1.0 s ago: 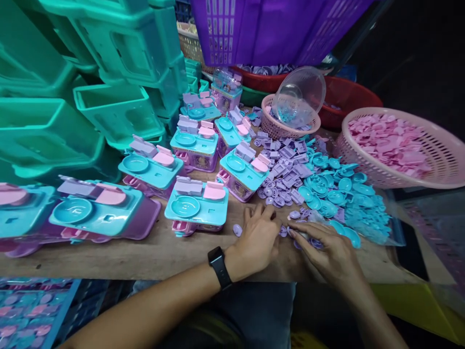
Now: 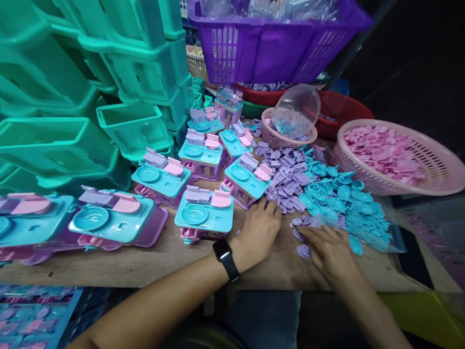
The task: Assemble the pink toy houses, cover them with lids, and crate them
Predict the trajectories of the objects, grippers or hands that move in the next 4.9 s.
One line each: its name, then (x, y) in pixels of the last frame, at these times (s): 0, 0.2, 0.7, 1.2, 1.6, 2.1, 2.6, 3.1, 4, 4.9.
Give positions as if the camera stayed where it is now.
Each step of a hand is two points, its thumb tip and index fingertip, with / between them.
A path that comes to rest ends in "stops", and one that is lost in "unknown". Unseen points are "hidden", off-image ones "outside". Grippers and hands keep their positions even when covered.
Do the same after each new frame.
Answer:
purple round toy cap: hidden hidden hidden hidden hidden hidden hidden (264, 230) (232, 221) hidden
left hand: (269, 224)/(277, 213) (263, 245)/(270, 241) (253, 238)/(269, 216) (251, 250)/(265, 230) (257, 233)/(258, 222) (256, 235)/(262, 229) (254, 238)/(261, 232) (256, 242)/(268, 225) (211, 227)/(219, 236) (196, 232)/(223, 220)
right hand: (309, 240)/(292, 231) (312, 231)/(300, 221) (278, 212)/(272, 209) (274, 218)/(269, 217) (272, 217)/(264, 217) (271, 233)/(263, 232) (275, 246)/(255, 237) (273, 235)/(269, 229) (225, 229)/(225, 218) (215, 219)/(228, 216)

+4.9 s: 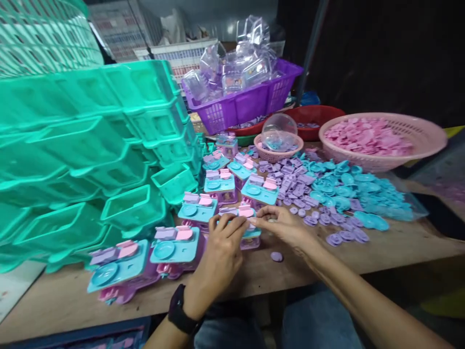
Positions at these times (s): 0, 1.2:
left hand: (237, 239)/(253, 225) (349, 244)/(337, 221)
right hand: (248, 223)/(256, 222) (359, 243)/(338, 230)

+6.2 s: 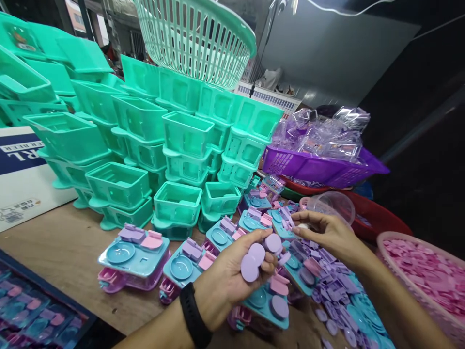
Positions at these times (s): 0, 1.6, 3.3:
bunch of purple round caps: hidden (235, 267) (248, 253)
right hand: (290, 229)/(288, 223) (281, 230)/(283, 234) (275, 230)/(273, 218)

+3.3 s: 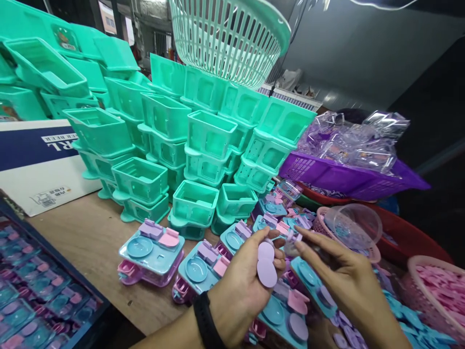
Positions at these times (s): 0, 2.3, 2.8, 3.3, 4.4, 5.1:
bunch of purple round caps: (266, 264) hidden hidden hidden hidden (255, 255)
right hand: (299, 243)/(294, 229) (282, 262)/(263, 251) (294, 281)/(287, 274) (283, 241)/(278, 240) (287, 242)/(279, 242) (265, 276)/(256, 257)

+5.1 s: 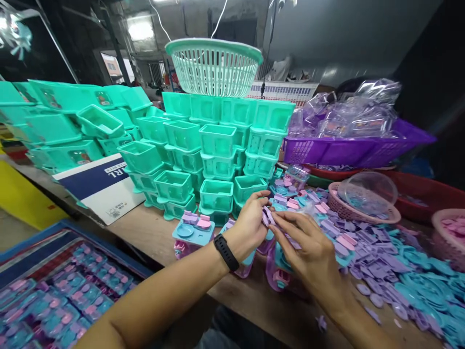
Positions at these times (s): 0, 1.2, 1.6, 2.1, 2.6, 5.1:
bunch of purple round caps: (267, 217) hidden hidden (243, 236) hidden hidden
left hand: (271, 202)/(269, 192) (252, 234)/(261, 231) (252, 231)/(262, 234) (234, 196)/(251, 198) (227, 246)/(244, 241) (227, 262)/(232, 257)
right hand: (275, 226)/(266, 215) (269, 230)/(266, 231) (269, 233)/(265, 239) (253, 248)/(249, 233) (249, 250)/(254, 249) (232, 278)/(233, 262)

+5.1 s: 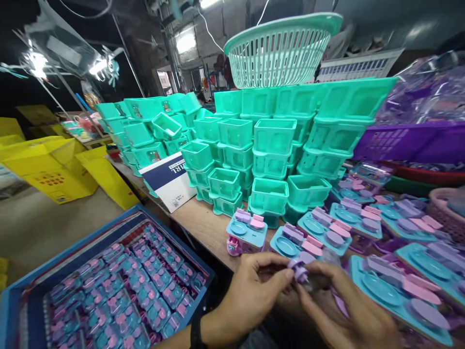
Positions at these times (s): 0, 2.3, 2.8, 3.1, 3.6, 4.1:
purple round toy cap: (299, 269) hidden hidden hidden (265, 233) (265, 233)
right hand: (306, 293)/(306, 275) outside outside outside outside outside

